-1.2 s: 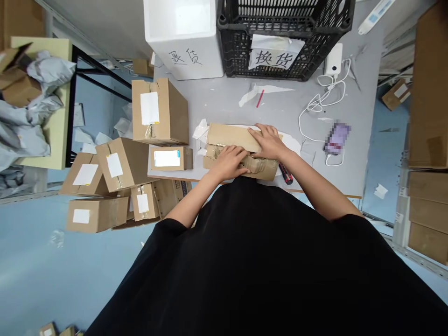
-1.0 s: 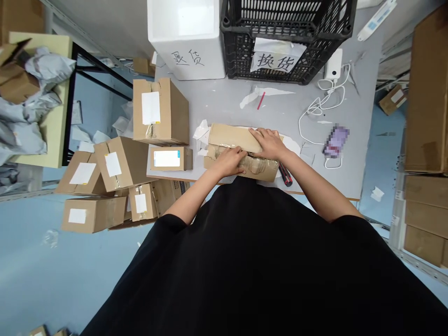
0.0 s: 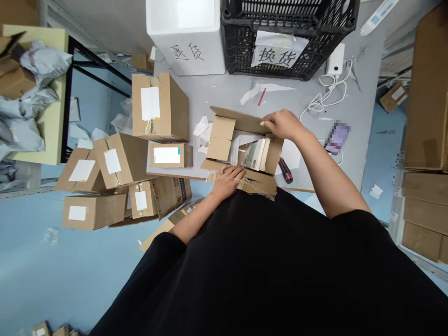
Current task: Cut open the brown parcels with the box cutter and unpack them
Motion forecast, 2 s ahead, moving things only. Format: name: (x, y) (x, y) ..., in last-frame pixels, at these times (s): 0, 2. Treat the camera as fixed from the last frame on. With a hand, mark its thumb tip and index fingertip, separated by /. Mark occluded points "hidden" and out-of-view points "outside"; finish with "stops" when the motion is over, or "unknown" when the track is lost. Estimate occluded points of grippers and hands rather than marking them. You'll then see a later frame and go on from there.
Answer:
left hand: (239, 179)/(247, 173) (220, 145)/(213, 137)
right hand: (260, 125)/(260, 121) (272, 158)/(259, 157)

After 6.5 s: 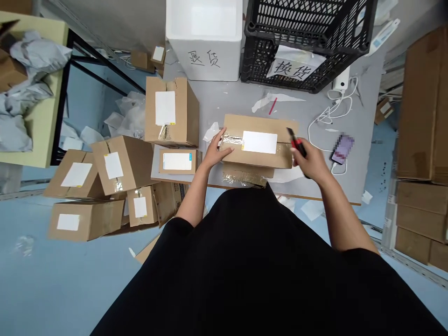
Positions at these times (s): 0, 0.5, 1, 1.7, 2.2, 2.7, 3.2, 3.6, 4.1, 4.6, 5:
red and black box cutter: (297, 145) (242, 142) (234, 133) (237, 136) (249, 137) (275, 139) (303, 143) (312, 146) (316, 152) (313, 168) (314, 167)
left hand: (233, 149)/(227, 128) (232, 150)/(224, 128) (231, 150)/(225, 128) (232, 151)/(225, 129) (231, 151)/(225, 129) (232, 152)/(226, 129) (233, 152)/(227, 130) (234, 152)/(228, 130) (280, 145)/(283, 129) (285, 148)/(291, 130) (284, 147)/(291, 130)
right hand: (292, 150)/(291, 145) (245, 145)/(243, 138) (240, 141)/(224, 132) (238, 145)/(228, 134) (247, 145)/(239, 133) (270, 146)/(265, 139) (298, 147)/(292, 141) (309, 154)/(298, 145) (312, 159)/(300, 150) (305, 160)/(301, 148) (307, 157)/(302, 146)

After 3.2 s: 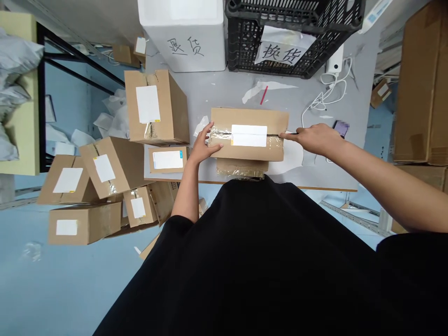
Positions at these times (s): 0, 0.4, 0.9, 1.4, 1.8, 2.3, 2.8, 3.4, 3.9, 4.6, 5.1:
red and black box cutter: (294, 133) (302, 135) (305, 141) (301, 158) (302, 158) (302, 155) (303, 159) (301, 171) (291, 159) (292, 153) (296, 128)
left hand: (223, 147)/(214, 123) (223, 146)/(216, 124) (271, 136)/(273, 118) (277, 139)/(282, 120) (276, 138)/(282, 119) (279, 140)/(282, 120) (277, 140)/(281, 122) (276, 141)/(281, 122) (278, 142)/(281, 122) (248, 124)/(245, 116) (230, 140)/(221, 142)
right hand: (289, 137)/(283, 131) (301, 143)/(290, 134) (304, 149)/(292, 140) (297, 150)/(293, 138) (298, 147)/(294, 136) (299, 144)/(293, 134) (297, 151)/(292, 139) (296, 164)/(289, 152) (287, 157)/(293, 144) (284, 148)/(296, 139) (279, 123)/(286, 114)

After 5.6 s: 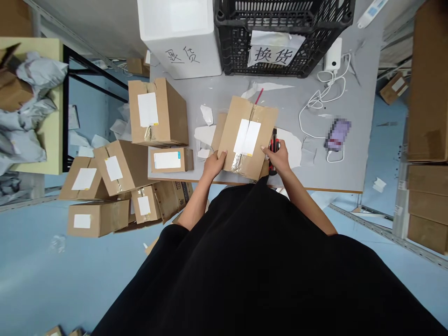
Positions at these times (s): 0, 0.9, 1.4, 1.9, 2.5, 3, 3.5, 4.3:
red and black box cutter: (285, 120) (282, 108) (311, 151) (315, 150) (316, 159) (319, 163) (316, 160) (314, 163)
left hand: (226, 151)/(224, 155) (272, 165)/(270, 170) (280, 143)/(280, 126) (280, 144)/(278, 124) (279, 145)/(277, 126) (278, 146)/(277, 125) (275, 145)/(278, 127) (277, 161)/(271, 150)

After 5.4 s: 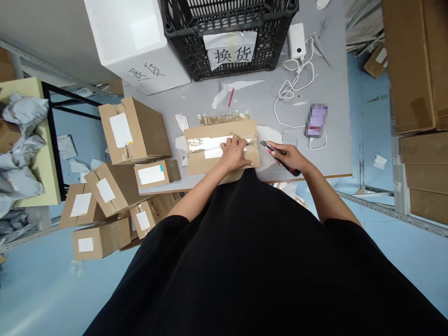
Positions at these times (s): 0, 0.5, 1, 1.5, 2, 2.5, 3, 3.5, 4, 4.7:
long brown cardboard parcel: (222, 147) (222, 147) (222, 147) (222, 147) (222, 148) (220, 149) (221, 148) (222, 157) stops
red and black box cutter: (281, 158) (277, 156) (279, 157) (278, 157) (272, 160) (251, 172) stops
left hand: (255, 164)/(246, 146) (255, 164)/(246, 146) (255, 164)/(245, 145) (254, 163)/(244, 145) (252, 163)/(243, 147) (229, 168)/(224, 149) (213, 170)/(207, 155) (213, 193)/(219, 182) (206, 179)/(210, 172) (194, 143)/(196, 131)
right hand: (271, 154)/(265, 143) (269, 153)/(263, 142) (269, 156)/(262, 145) (269, 157)/(261, 146) (271, 159)/(275, 156) (266, 135)/(268, 132) (219, 142)/(219, 123) (223, 150)/(217, 120) (223, 147)/(216, 119) (197, 169)/(210, 164)

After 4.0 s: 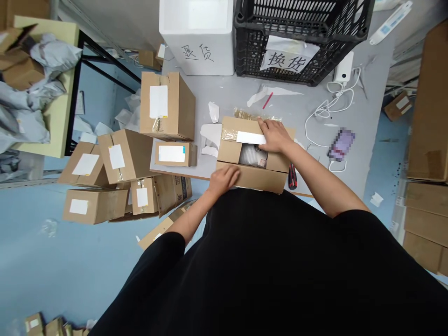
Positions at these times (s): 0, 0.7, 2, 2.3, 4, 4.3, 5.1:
long brown cardboard parcel: (255, 154) (254, 153) (256, 145) stops
item in white plastic wrapping: (253, 156) (253, 156) (253, 156) (253, 156) (261, 143) (262, 143) (278, 117)
left hand: (235, 172)/(238, 167) (232, 135)/(236, 124) (217, 129)/(216, 125) (214, 133)/(215, 135) (248, 154)/(253, 141) (251, 154)/(255, 137) (262, 144)/(262, 126)
right hand: (257, 146)/(258, 117) (227, 160)/(238, 159) (306, 147)/(307, 144) (297, 149)/(297, 150) (260, 144)/(261, 145) (257, 152)/(262, 152) (270, 139)/(270, 131)

